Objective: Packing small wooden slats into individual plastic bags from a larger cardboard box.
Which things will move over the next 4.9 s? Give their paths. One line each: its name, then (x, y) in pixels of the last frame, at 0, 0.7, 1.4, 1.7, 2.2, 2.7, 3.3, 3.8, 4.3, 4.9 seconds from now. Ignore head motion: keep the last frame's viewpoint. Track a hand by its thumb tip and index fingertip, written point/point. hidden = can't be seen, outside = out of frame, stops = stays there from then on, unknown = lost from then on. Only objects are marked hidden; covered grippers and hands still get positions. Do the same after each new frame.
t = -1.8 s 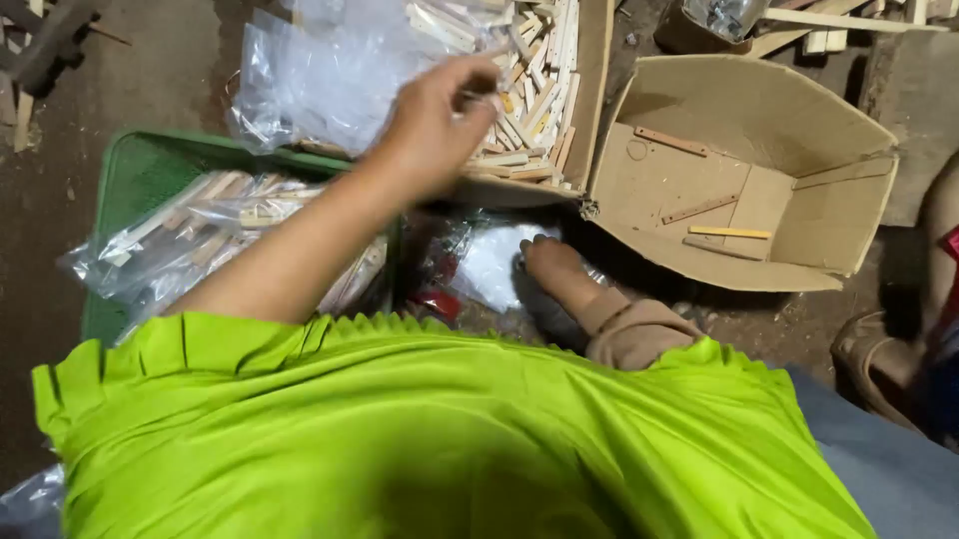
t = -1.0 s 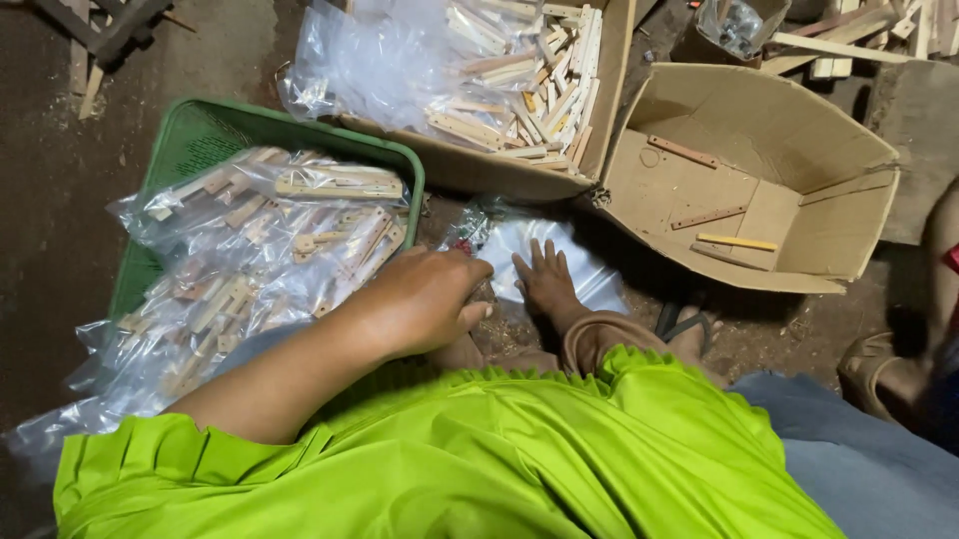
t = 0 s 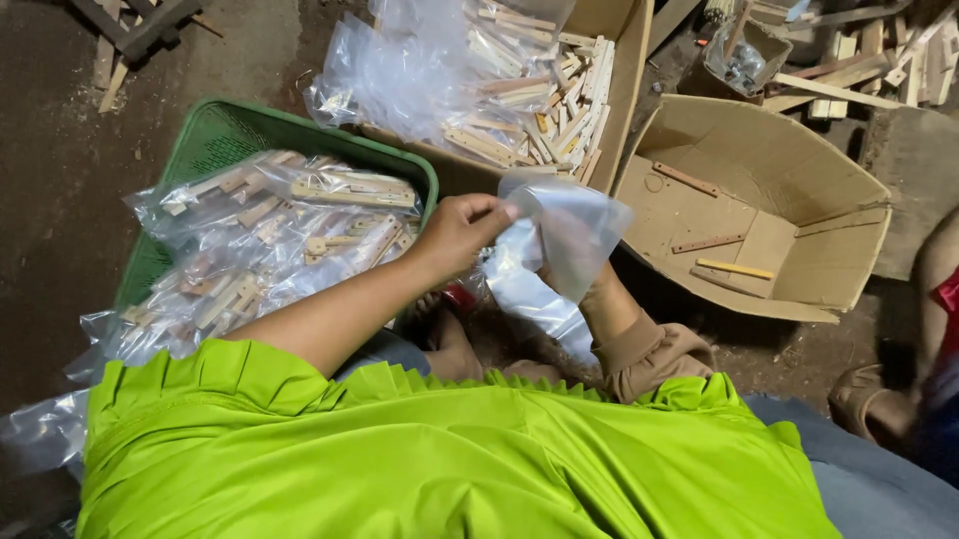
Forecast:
clear plastic bag: (566, 228) (505, 232) (477, 192) (508, 221) (509, 240) (509, 227) (473, 178) (499, 193) (496, 189) (492, 203)
pair of brown wooden slats: (716, 262) (716, 262) (716, 262) (716, 262) (716, 262) (716, 262) (724, 234) (684, 196) (554, 166) hidden
left hand: (513, 212)/(513, 209) (510, 217)/(504, 223) (388, 134)/(388, 140) (465, 213)/(453, 166) (489, 252)/(475, 263) (499, 255)/(503, 230) (457, 166)/(456, 155) (480, 169)/(488, 164) (500, 155)/(507, 162) (491, 163)/(486, 192)
right hand: (541, 214)/(538, 209) (554, 208)/(554, 219) (583, 207)/(582, 208) (569, 198)/(561, 227) (496, 241)/(526, 261) (525, 244)/(527, 222) (690, 259)/(686, 263) (670, 198)/(662, 189) (610, 173)/(620, 154) (555, 116)/(552, 109)

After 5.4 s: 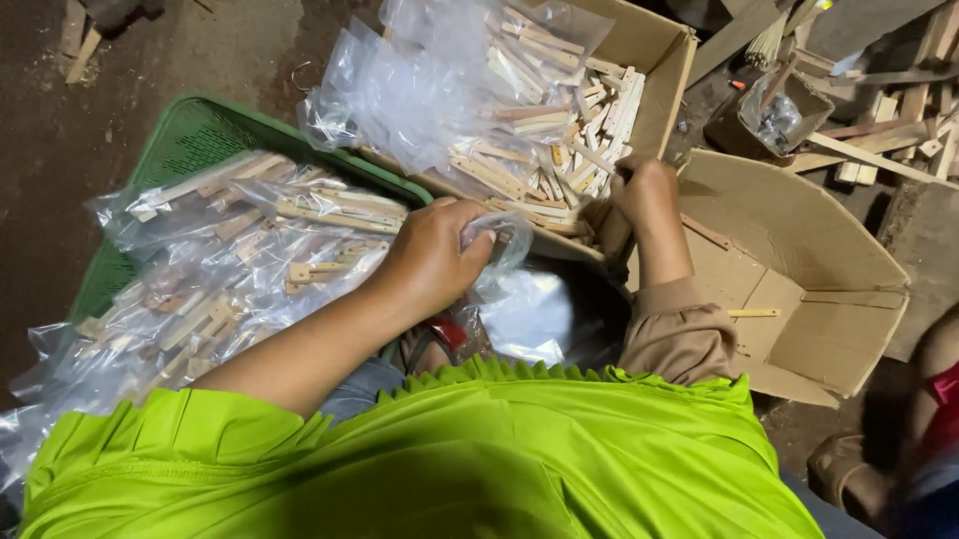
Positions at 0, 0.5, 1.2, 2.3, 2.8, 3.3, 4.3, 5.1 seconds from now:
clear plastic bag: (498, 252) (502, 243) (514, 277) (645, 283) (493, 290) (479, 233) hidden hidden
pair of brown wooden slats: hidden hidden hidden (591, 326) (521, 359) (532, 255) hidden hidden
bunch of pale wooden slats: (599, 162) (568, 184) (532, 287) (571, 335) (515, 364) (531, 270) hidden hidden
left hand: (488, 240)/(489, 227) (490, 232)/(493, 222) (511, 243)/(516, 252) (565, 380)/(579, 349) (486, 197)/(482, 186) (397, 169)/(396, 187) (443, 246)/(427, 244) (441, 388)/(443, 349)
right hand: (615, 181)/(614, 170) (566, 199)/(568, 196) (561, 297)/(552, 280) outside (483, 355)/(514, 351) (549, 280)/(546, 248) (544, 276)/(549, 290) (539, 330)/(542, 328)

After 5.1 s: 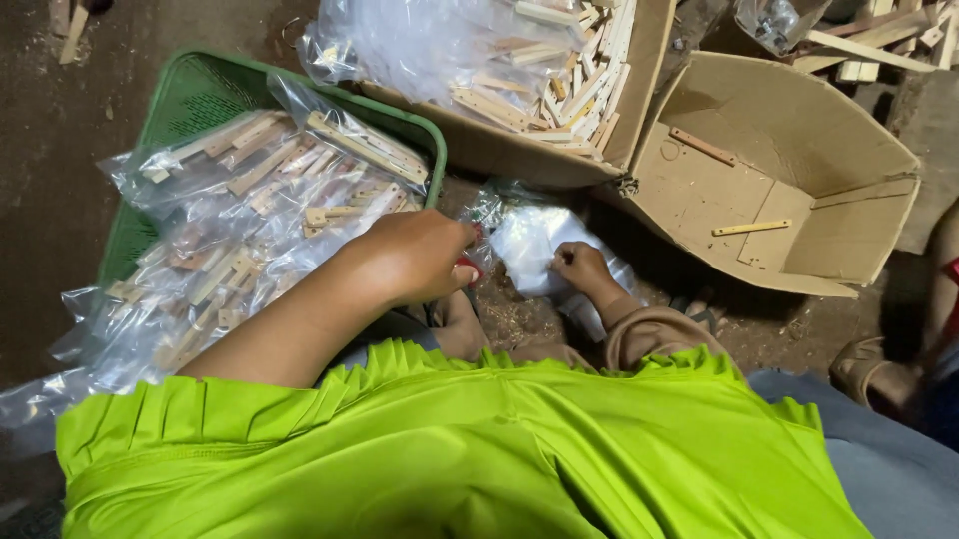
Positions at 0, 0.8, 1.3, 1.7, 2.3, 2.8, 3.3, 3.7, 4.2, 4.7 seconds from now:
clear plastic bag: hidden (495, 111) (511, 208) (523, 228) (527, 205) (541, 183) (490, 140) (490, 161) (491, 114) (522, 120)
yellow wooden slat: (751, 228) (751, 228) (751, 228) (751, 228) (751, 228) (751, 228) (751, 228) (768, 202) hidden hidden
reddish wooden slat: (703, 147) (703, 147) (703, 147) (703, 147) (703, 147) (703, 147) (703, 147) (703, 147) (701, 137) (669, 130)
left hand: (468, 275)/(465, 246) (471, 105)/(489, 112) (532, 195)/(495, 193) (538, 204)/(529, 206) (572, 262)/(541, 239) (527, 230)/(518, 239) (440, 164)/(465, 116) (486, 140)/(482, 135) (488, 107)/(488, 113) (516, 87)/(522, 91)
right hand: (552, 262)/(555, 260) (529, 233)/(522, 225) (550, 207)/(559, 188) (593, 217)/(603, 136) (536, 215)/(543, 231) (555, 218)/(565, 231) (716, 181)/(718, 164) (727, 189)/(722, 209) (697, 157)/(704, 160) (680, 135)/(682, 134)

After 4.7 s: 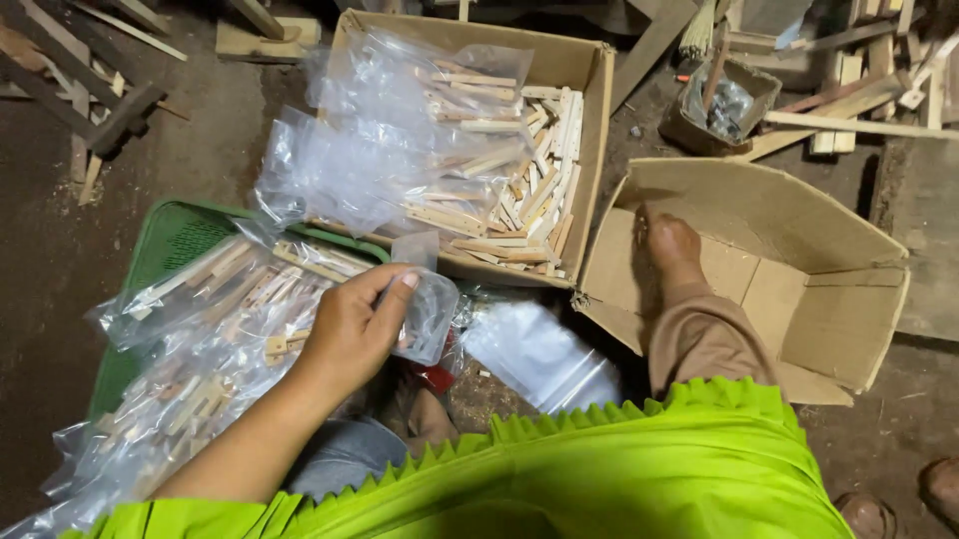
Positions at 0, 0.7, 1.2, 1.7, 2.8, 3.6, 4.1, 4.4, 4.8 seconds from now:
clear plastic bag: (421, 307) (439, 323) (416, 344) (410, 320) (424, 311) (422, 375) (461, 280) (451, 141) (405, 96)
yellow wooden slat: hidden (504, 306) (467, 336) hidden hidden hidden hidden hidden hidden
reddish wooden slat: (641, 225) (489, 294) (436, 335) hidden hidden hidden hidden hidden hidden
bunch of pale wooden slats: hidden hidden hidden (519, 238) (522, 257) (461, 321) (472, 292) (480, 143) (434, 111)
left hand: (409, 281)/(423, 275) (426, 287)/(446, 291) (431, 315)/(445, 318) (395, 299)/(404, 285) (414, 278)/(422, 279) (434, 333)/(448, 330) (471, 255)/(471, 247) (417, 99)/(405, 83) (504, 161)/(517, 129)
right hand: (651, 231)/(655, 228) (568, 312)/(579, 296) (444, 345)/(451, 332) (507, 251)/(510, 233) (548, 283)/(540, 252) (456, 372)/(445, 359) (569, 258)/(564, 266) (614, 228)/(611, 235) (569, 196)/(569, 197)

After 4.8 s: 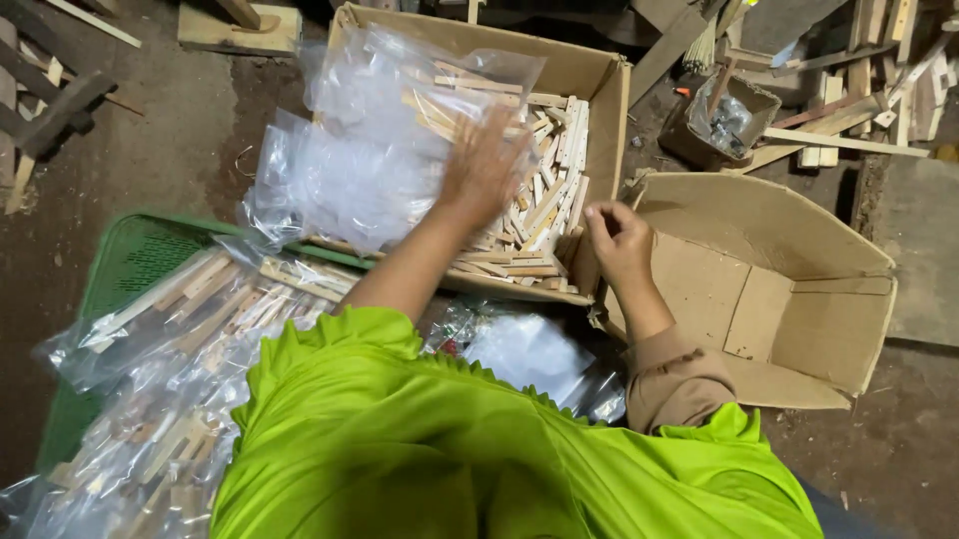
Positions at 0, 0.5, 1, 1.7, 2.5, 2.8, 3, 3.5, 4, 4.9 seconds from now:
clear plastic bag: (412, 102) (368, 61) stops
bunch of pale wooden slats: (437, 117) (386, 64) stops
left hand: (518, 172)/(530, 139) (456, 145)/(469, 124) (447, 155)/(466, 107) (444, 142)/(458, 94) stops
right hand: (587, 210)/(586, 210) (543, 106)/(542, 91) (525, 170)/(551, 166) (528, 224)/(535, 227) (522, 177)/(543, 187) (547, 183)/(537, 167) (562, 203)/(534, 184) (504, 203)/(509, 200) (536, 182)/(531, 186) (532, 187)/(539, 184)

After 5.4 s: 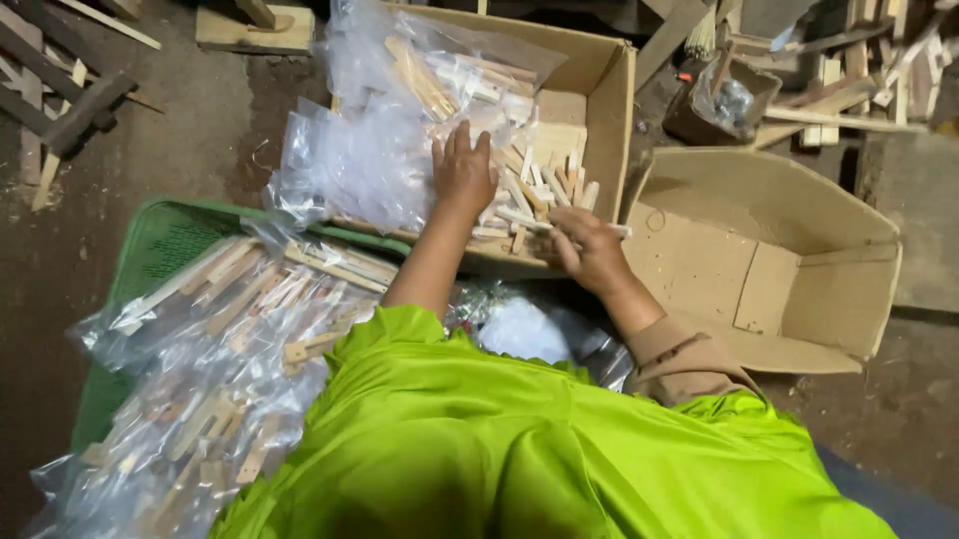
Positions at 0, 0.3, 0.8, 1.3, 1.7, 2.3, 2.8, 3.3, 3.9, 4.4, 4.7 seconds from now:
clear plastic bag: hidden hidden (537, 341) (488, 383) (506, 411) (507, 314) (507, 348) (478, 336) (450, 363) (465, 375) (466, 378)
bunch of pale wooden slats: hidden hidden hidden hidden hidden hidden hidden hidden (590, 201) (613, 242) (576, 365)
left hand: (494, 173)/(487, 135) (521, 274)/(521, 239) (468, 520)/(474, 482) (519, 392)/(492, 369) (473, 374)/(500, 351) (414, 341)/(408, 339) (454, 374)/(413, 359) (463, 388)/(453, 402) (424, 373)/(449, 342) (445, 358)/(451, 323) (453, 361)/(470, 342)
right hand: (554, 232)/(547, 218) (622, 254)/(621, 241) (552, 351)/(549, 347) (494, 397)/(507, 407) (616, 459)/(491, 369) (611, 289)/(614, 299) (584, 311)/(606, 314) (501, 362)/(525, 371) (580, 218)/(580, 217) (613, 255)/(613, 239) (588, 391)/(577, 348)

